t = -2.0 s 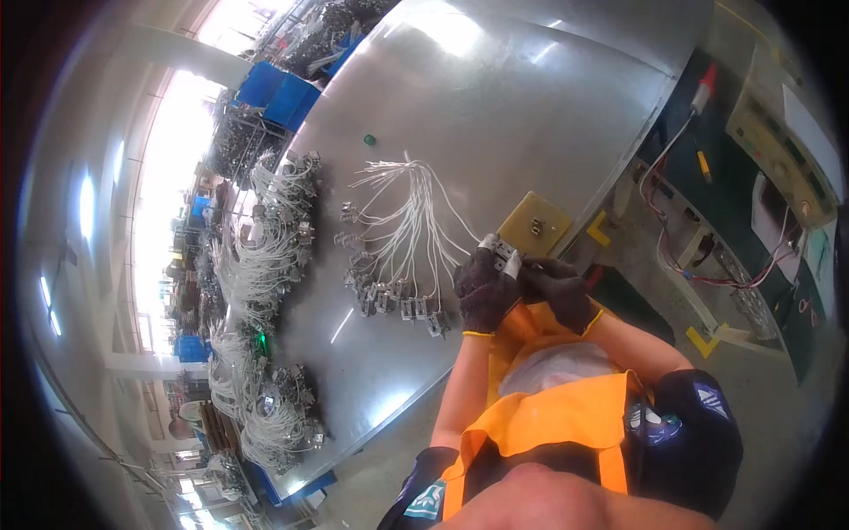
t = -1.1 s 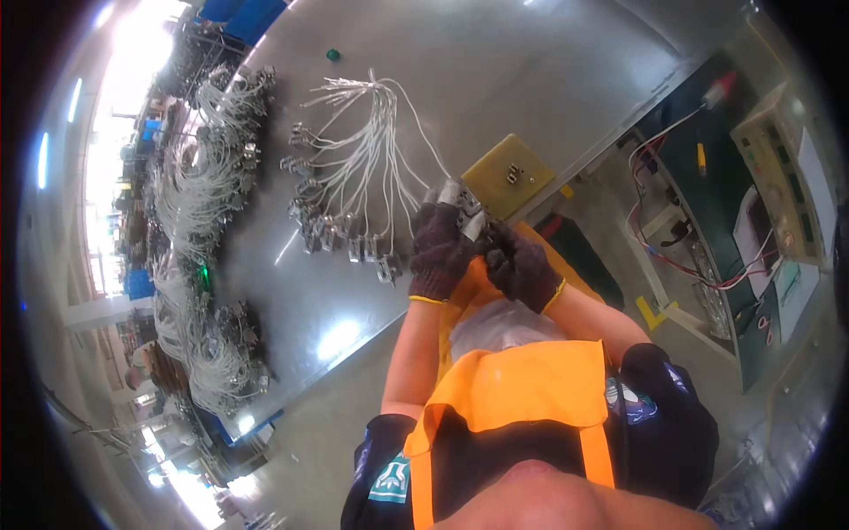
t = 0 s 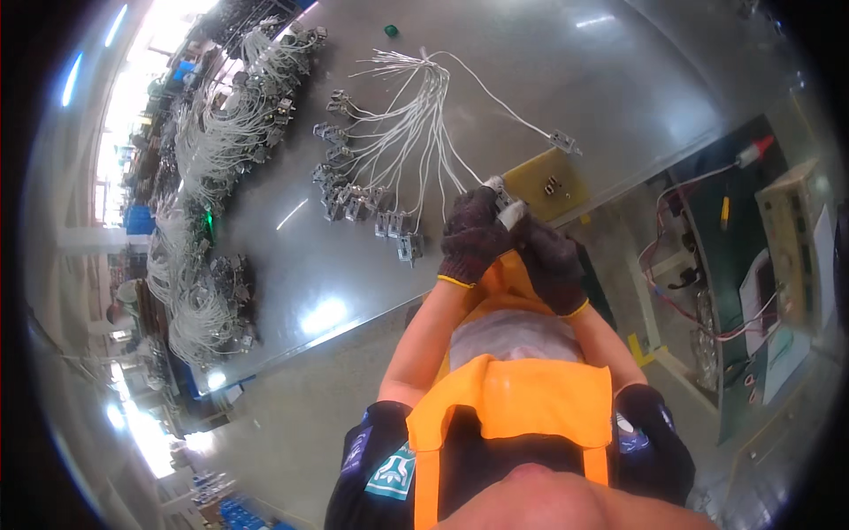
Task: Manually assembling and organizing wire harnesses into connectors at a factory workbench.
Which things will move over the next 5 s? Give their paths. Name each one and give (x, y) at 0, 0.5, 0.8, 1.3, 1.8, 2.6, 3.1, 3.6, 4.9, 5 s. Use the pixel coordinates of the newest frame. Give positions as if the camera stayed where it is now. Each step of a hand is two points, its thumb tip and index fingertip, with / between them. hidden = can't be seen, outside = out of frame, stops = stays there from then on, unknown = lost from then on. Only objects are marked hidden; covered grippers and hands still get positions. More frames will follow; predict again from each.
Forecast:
small metal pin tool: hidden hidden hidden (550, 213) (534, 229) hidden hidden (537, 199) hidden hidden
left hand: (514, 212)/(494, 184) (519, 216)/(491, 173) (492, 234)/(471, 186) (510, 215)/(488, 186) (519, 210)/(500, 182) (524, 205)/(513, 184) (525, 202)/(513, 185) (501, 213)/(485, 179) (506, 204)/(511, 176) (505, 204)/(514, 180)
right hand: (521, 233)/(516, 218) (531, 244)/(526, 232) (546, 221)/(531, 210) (561, 217)/(552, 214) (523, 234)/(520, 218) (524, 236)/(520, 218) (529, 232)/(522, 224) (534, 212)/(534, 194) (515, 242)/(505, 228) (513, 243)/(501, 233)

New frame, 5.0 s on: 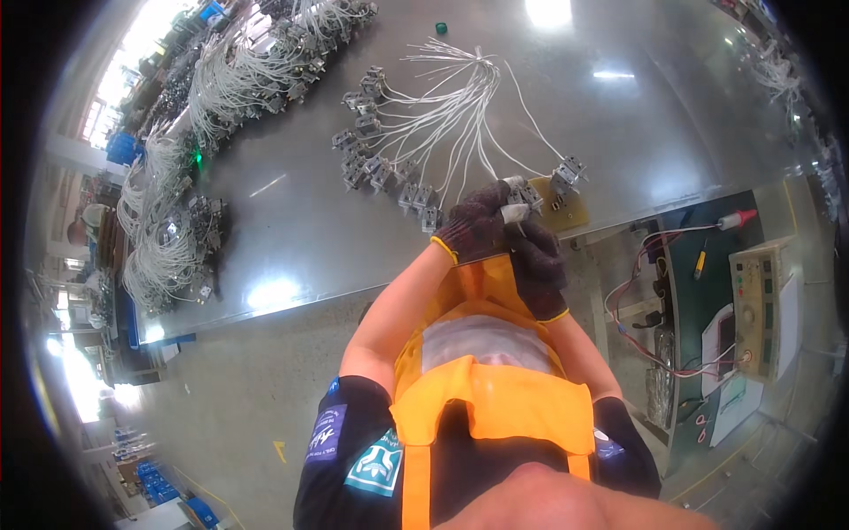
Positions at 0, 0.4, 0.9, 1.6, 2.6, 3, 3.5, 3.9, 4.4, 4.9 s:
small metal pin tool: hidden hidden hidden (467, 237) (561, 205) (534, 249) (524, 244) (516, 247) (507, 251) (543, 207)
left hand: (518, 209)/(527, 191) (517, 215)/(520, 187) (526, 210)/(517, 181) (453, 264)/(457, 198) (509, 221)/(497, 185) (504, 222)/(500, 187) (513, 214)/(506, 187) (514, 212)/(507, 185) (493, 230)/(492, 188) (490, 222)/(489, 189)
right hand: (514, 248)/(507, 234) (512, 249)/(511, 235) (525, 236)/(512, 234) (479, 240)/(470, 229) (575, 207)/(561, 198) (545, 251)/(538, 238) (521, 241)/(522, 224) (517, 238)/(514, 227) (520, 251)/(508, 244) (554, 208)/(544, 198)

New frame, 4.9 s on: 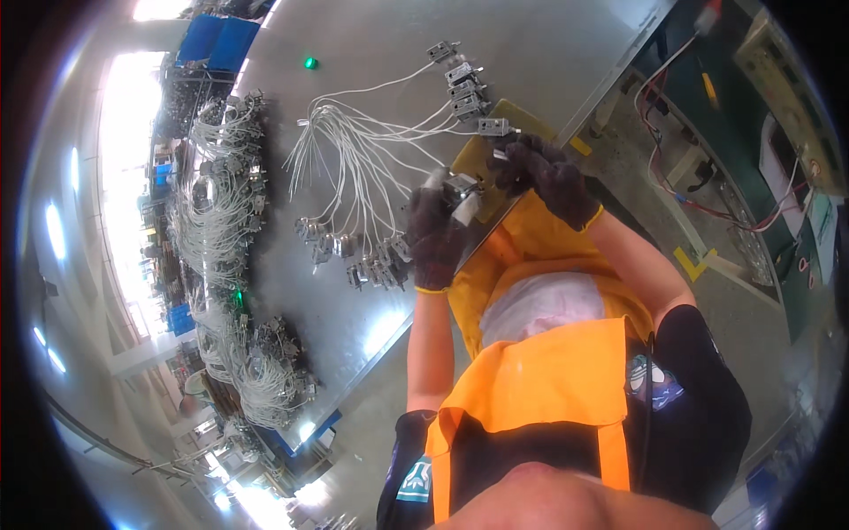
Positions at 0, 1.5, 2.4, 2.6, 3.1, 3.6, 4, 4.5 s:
small metal pin tool: (500, 155) (503, 153) hidden hidden (491, 189) (499, 194) (506, 199) (514, 204)
left hand: (467, 202)/(444, 174) (469, 199)/(443, 172) (487, 178)/(467, 156) (485, 177)/(464, 156) (474, 207)/(442, 175) (494, 192)/(473, 158) (488, 178)/(474, 153) (489, 214)/(426, 184)
right hand: (510, 148)/(497, 145) (518, 167)/(504, 156) (497, 207)/(486, 191) (501, 209)/(486, 196) (507, 195)/(500, 185) (509, 208)/(499, 188) (499, 208)/(488, 201) (521, 204)/(503, 202)

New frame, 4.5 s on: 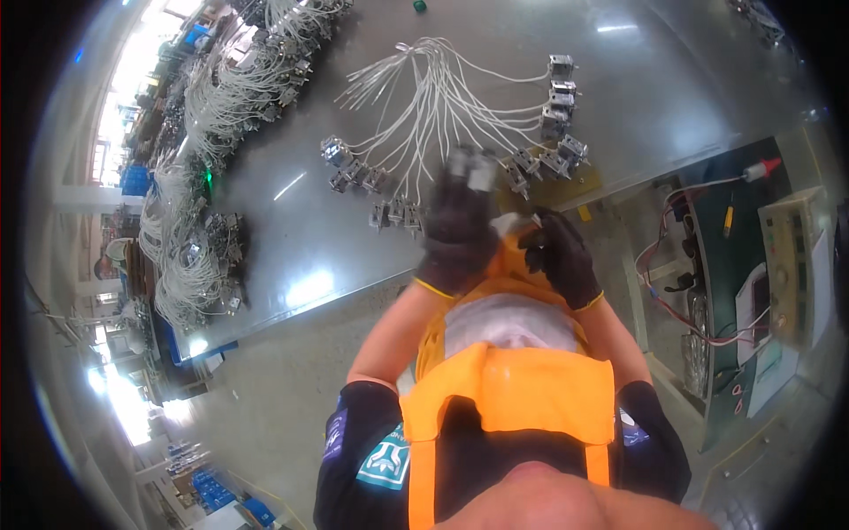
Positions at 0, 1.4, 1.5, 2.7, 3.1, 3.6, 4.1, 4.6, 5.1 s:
tied bundle of white wires with metal connectors: (438, 109) (460, 112) (458, 112) (461, 108) (459, 105) stops
small metal pin tool: (537, 220) hidden hidden hidden (531, 219) (527, 143) (546, 225) (536, 228) (532, 211)
left hand: (517, 216)/(489, 159) (511, 193)/(502, 159) (513, 196)/(504, 161) (536, 195)/(518, 166) (524, 198)/(503, 170) (504, 204)/(500, 166) (519, 198)/(507, 162) stops
right hand: (545, 223)/(528, 214) (449, 261)/(442, 246) (441, 263)/(436, 249) (530, 213)/(522, 203) (542, 211)/(528, 214) (542, 153)/(534, 144) (557, 228)/(547, 219) (546, 234)/(538, 224) (522, 230)/(518, 210)

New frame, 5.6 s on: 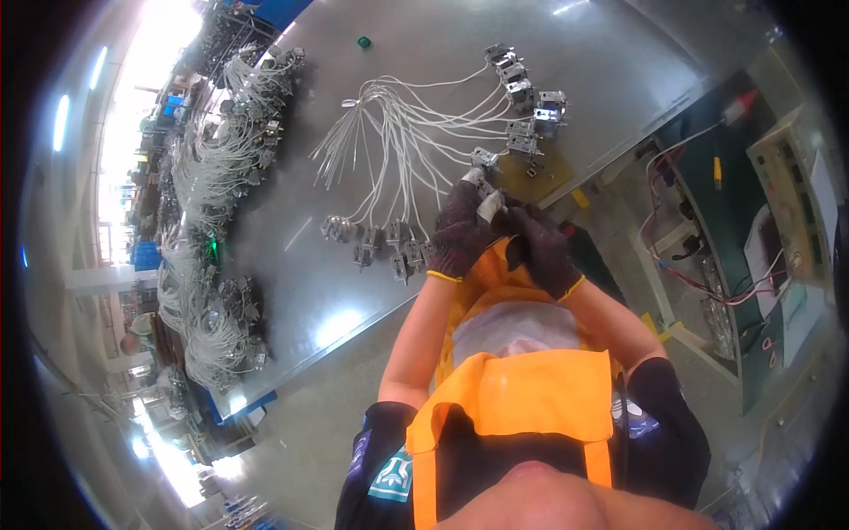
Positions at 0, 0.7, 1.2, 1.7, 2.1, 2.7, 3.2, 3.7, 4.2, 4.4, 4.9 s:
tied bundle of white wires with metal connectors: (411, 132) (407, 131) (406, 133) (408, 138) (399, 144) (430, 134) (425, 135) (423, 135) (427, 127) (438, 127) (417, 124)
small metal pin tool: (504, 209) (529, 177) (526, 201) (523, 223) (520, 240) hidden hidden hidden hidden hidden (528, 158)
left hand: (496, 200)/(479, 176) (497, 204)/(483, 172) (503, 191)/(503, 177) (507, 192)/(498, 171) (397, 281)/(375, 217) (454, 250)/(437, 210) (444, 252)/(426, 216) (438, 243)/(423, 211) (463, 221)/(449, 188) (468, 230)/(454, 197) (481, 216)/(464, 181)
right hand: (511, 222)/(504, 204) (542, 179)/(527, 172) (508, 225)/(504, 214) (519, 210)/(517, 218) (530, 239)/(516, 233) (462, 236)/(456, 225) (446, 251)/(441, 242) (447, 231)/(442, 226) (477, 147)/(476, 138) (465, 201)/(459, 191) (542, 157)/(527, 157)

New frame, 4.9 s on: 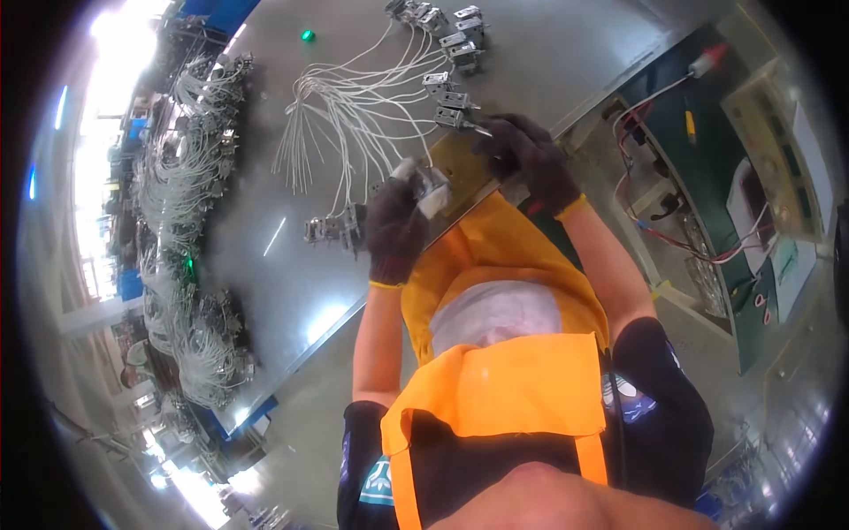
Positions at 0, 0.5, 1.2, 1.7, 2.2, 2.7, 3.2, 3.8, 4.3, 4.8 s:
small metal pin tool: (483, 131) (485, 205) (478, 185) (480, 194) (481, 145) (473, 193) (467, 187) (492, 151) (479, 171) (466, 190)
left hand: (439, 198)/(419, 164) (445, 192)/(416, 162) (462, 175)/(432, 156) (464, 174)/(439, 158) (439, 193)/(424, 161) (450, 184)/(432, 153) (463, 175)/(441, 155) (451, 185)/(427, 155) (458, 171)/(437, 153) (447, 197)/(419, 157)
right hand: (497, 128)/(482, 130) (503, 205)/(488, 197) (483, 194)/(472, 186) (479, 196)/(469, 196) (484, 168)/(477, 156) (467, 208)/(463, 186) (477, 192)/(461, 191) (502, 158)/(492, 152) (470, 207)/(454, 196) (478, 187)/(468, 176)

